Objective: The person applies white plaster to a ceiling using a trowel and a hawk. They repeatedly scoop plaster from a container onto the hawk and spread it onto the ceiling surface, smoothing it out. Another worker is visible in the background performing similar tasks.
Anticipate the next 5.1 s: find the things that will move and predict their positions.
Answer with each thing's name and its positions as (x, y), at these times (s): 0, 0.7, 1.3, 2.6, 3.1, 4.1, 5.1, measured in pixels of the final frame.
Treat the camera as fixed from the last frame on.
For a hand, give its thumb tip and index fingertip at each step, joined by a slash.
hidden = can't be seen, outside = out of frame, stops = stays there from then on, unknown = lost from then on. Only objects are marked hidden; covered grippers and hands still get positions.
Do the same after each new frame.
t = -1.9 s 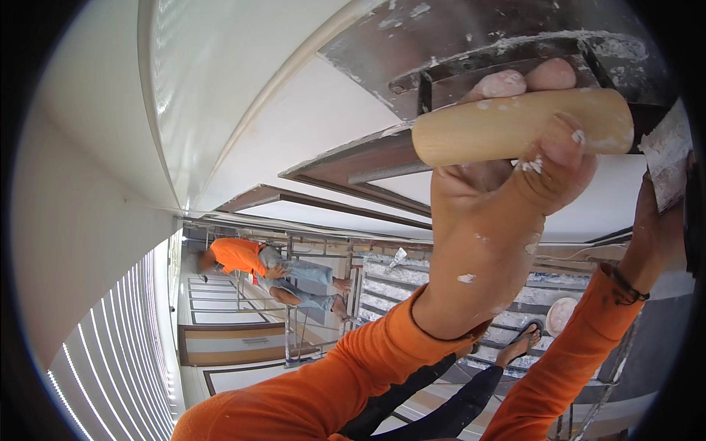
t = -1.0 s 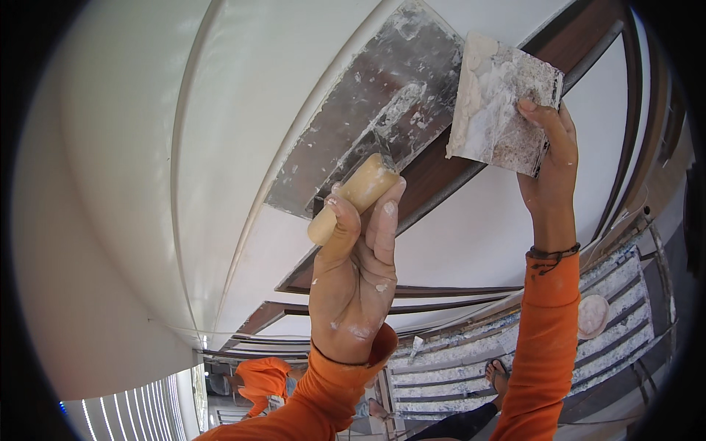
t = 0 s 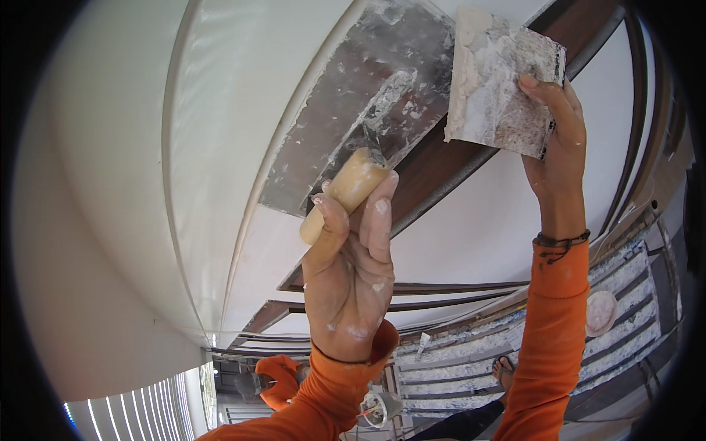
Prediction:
steel trowel with wooden handle: (359, 116) (342, 149) (351, 118) (358, 114) (347, 139) (327, 165) (323, 167)
flat rectangular plaster scraper: (503, 85) (514, 77) (505, 81) (508, 79) (591, 106) (655, 135) (414, 29)
left hand: (313, 206)/(345, 166) (328, 193)/(351, 169) (322, 200)/(345, 171) (318, 206)/(334, 176) (344, 203)/(344, 184) (334, 211)/(337, 187) (348, 204)/(339, 180)
right hand: (535, 82)/(519, 61) (543, 84)/(527, 66) (535, 77)/(520, 60) (540, 73)/(524, 63) (610, 108)/(593, 90) (671, 175)/(656, 146) outside

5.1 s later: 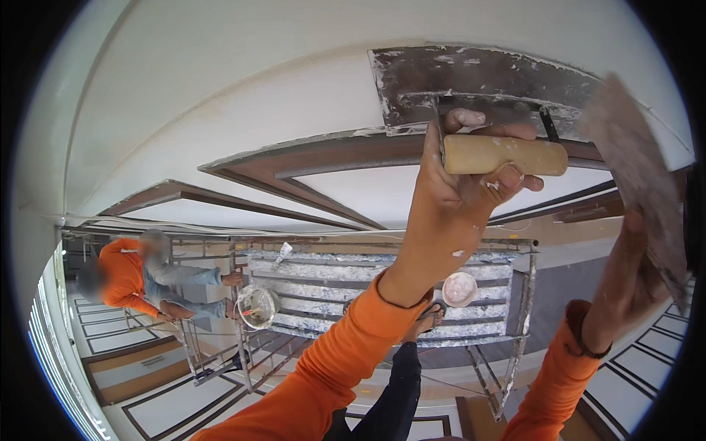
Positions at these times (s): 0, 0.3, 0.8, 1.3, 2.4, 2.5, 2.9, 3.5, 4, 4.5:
steel trowel with wooden handle: (491, 101) (467, 99) (439, 104) (436, 105) (411, 101) (409, 102) (451, 79) (453, 93) (459, 96) (462, 95)
flat rectangular plaster scraper: (638, 176) (536, 185) (522, 140) (499, 121) (491, 127) (486, 124) (497, 158) (514, 123) (525, 119) (536, 127)
left hand: (523, 175)/(486, 122) (510, 179)/(476, 126) (492, 194)/(463, 115) (500, 206)/(452, 127) (495, 217)/(443, 135) (492, 218)/(438, 135) (505, 216)/(437, 126) (492, 191)/(467, 124) (512, 172)/(466, 127) (510, 168)/(456, 125)
right hand: (658, 229)/(667, 189) (549, 230)/(553, 169) (534, 184)/(524, 134) (531, 159)/(494, 104) (523, 162)/(496, 118) (511, 163)/(489, 113) (512, 191)/(498, 141) (519, 147)/(505, 83) (525, 145)/(511, 72) (544, 154)/(518, 85)

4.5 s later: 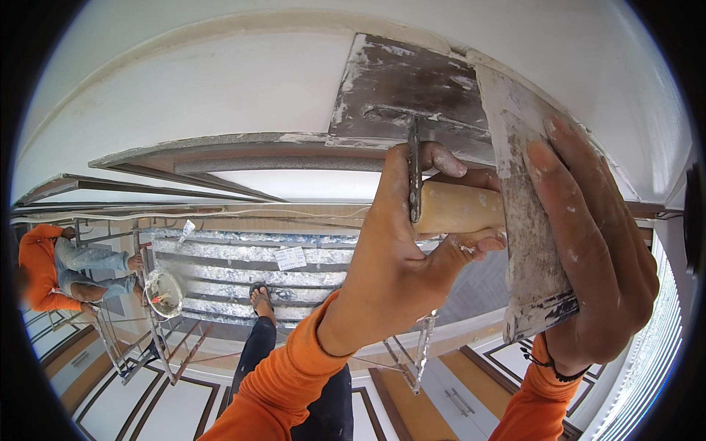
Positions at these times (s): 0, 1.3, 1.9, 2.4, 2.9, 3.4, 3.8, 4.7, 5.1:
flat rectangular plaster scraper: (535, 198) (553, 181) (548, 187) (537, 177) (577, 209) (620, 182) (483, 192) (556, 206) (560, 179)
left hand: (482, 224)/(428, 155) (485, 234)/(455, 166) (493, 233)/(453, 161) (478, 236)/(457, 163) (488, 228)/(458, 170) (484, 224)/(454, 171) (482, 230)/(443, 171) (484, 228)/(451, 174) (500, 233)/(452, 176)
right hand: (526, 221)/(540, 150) (588, 239)/(545, 126) (548, 215)/(559, 150) (508, 202)/(537, 119) (579, 211)/(571, 146) (597, 226)/(618, 174) (467, 224)/(489, 148) (546, 221)/(560, 197) (539, 192)/(558, 167)

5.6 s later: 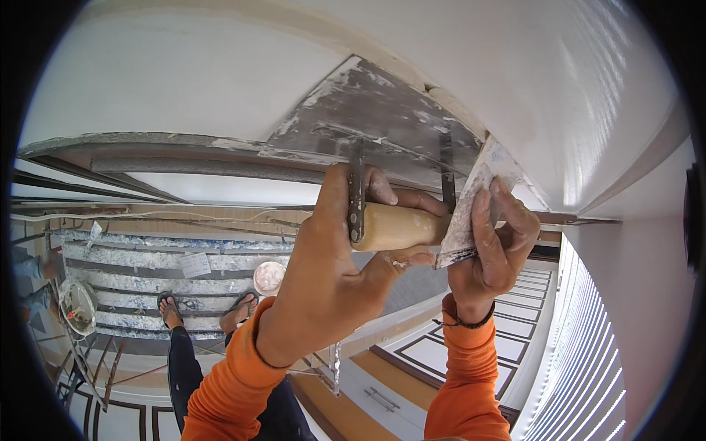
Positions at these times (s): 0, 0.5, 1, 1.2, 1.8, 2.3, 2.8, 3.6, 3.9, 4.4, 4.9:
steel trowel with wooden handle: (392, 138) (393, 136) (393, 137) (395, 136) (394, 146) (406, 158) (400, 157) (428, 168) (437, 168) stops
flat rectangular plaster scraper: (480, 201) (508, 253) (540, 258) (518, 256) (487, 258) (484, 283) (459, 285) (463, 249) (474, 265) (469, 286) (450, 306)
left hand: (423, 247)/(385, 199) (419, 244)/(384, 203) (423, 245)/(384, 201) (428, 247)/(386, 199) (430, 257)/(383, 203) (425, 252)/(386, 194) (425, 255)/(385, 199) (396, 240)/(375, 174) (409, 248)/(367, 174) (410, 252)/(364, 189) (415, 254)/(378, 190)
right hand: (458, 227)/(473, 196) (484, 251)/(506, 234) (513, 257)/(543, 248) (500, 251)/(526, 245) (486, 287)/(496, 267) (454, 300)/(476, 296) (416, 293)/(440, 286) (456, 282)/(480, 257) (465, 290)/(479, 267) (479, 295)/(485, 270) (440, 328)/(466, 295)

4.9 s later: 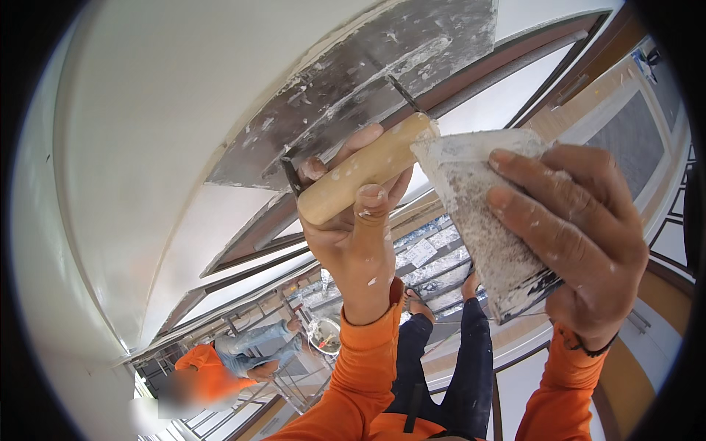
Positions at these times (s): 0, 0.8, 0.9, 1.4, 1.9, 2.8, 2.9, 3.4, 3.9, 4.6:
steel trowel with wooden handle: (353, 97) (365, 85) (366, 84) (363, 90) (363, 90) (348, 107) (350, 110) (291, 150) stops
flat rectangular plaster scraper: (496, 215) (474, 121) (474, 115) (512, 155) (518, 180) (548, 98) (482, 115) (323, 176) (317, 160) (349, 196)
left hand: (380, 188)/(338, 158) (371, 200)/(314, 163) (371, 202)/(313, 164) (371, 200)/(313, 171) (374, 198)/(317, 168) (387, 188)/(337, 155) (395, 184)/(339, 163) (410, 186)/(344, 143) (413, 188)/(335, 138) (423, 198)/(329, 138)
right hand: (508, 250)/(506, 191) (515, 144)/(498, 81) (511, 141)/(493, 74) (540, 175)/(538, 139) (543, 212)/(545, 169) (551, 153)/(549, 93) (519, 162)/(499, 97) (376, 193)/(308, 173) (373, 184)/(304, 173) (403, 204)/(341, 192)

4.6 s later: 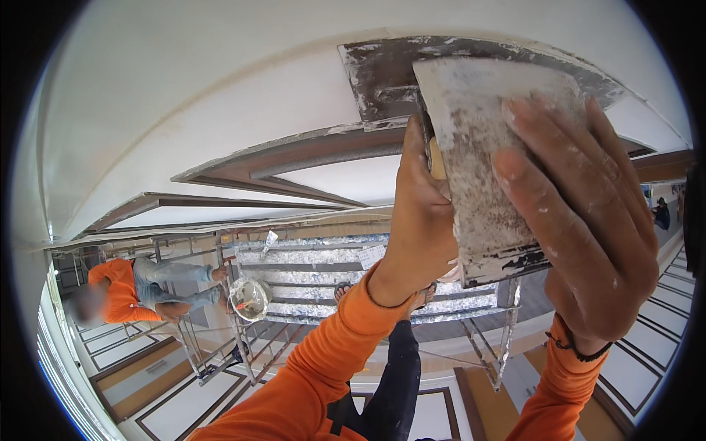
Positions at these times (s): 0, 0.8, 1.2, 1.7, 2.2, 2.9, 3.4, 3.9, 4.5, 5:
steel trowel with wooden handle: (403, 88) (387, 90) (391, 91) (428, 87) (403, 89) (474, 93) (477, 91) (481, 90) (489, 84) (484, 83)
flat rectangular plaster scraper: (502, 165) (458, 118) (466, 111) (516, 159) (495, 125) (589, 148) (594, 134) (608, 158) (585, 124) (586, 131)
left hand: (510, 203)/(443, 102) (505, 190)/(453, 103) (506, 183)/(459, 105) (499, 181)/(461, 114) (514, 189)/(464, 119) (512, 183)/(457, 139) (512, 186)/(456, 139) (512, 184)/(458, 137) (516, 186)/(493, 138) (509, 182)/(486, 140)
right hand: (545, 199)/(509, 158) (507, 148)/(456, 71) (533, 160)/(494, 78) (549, 168)/(530, 91) (508, 143)/(487, 72) (593, 166)/(594, 108) (611, 165)/(607, 104) (614, 178)/(615, 118) (574, 132)/(580, 91) (583, 149)/(585, 104)

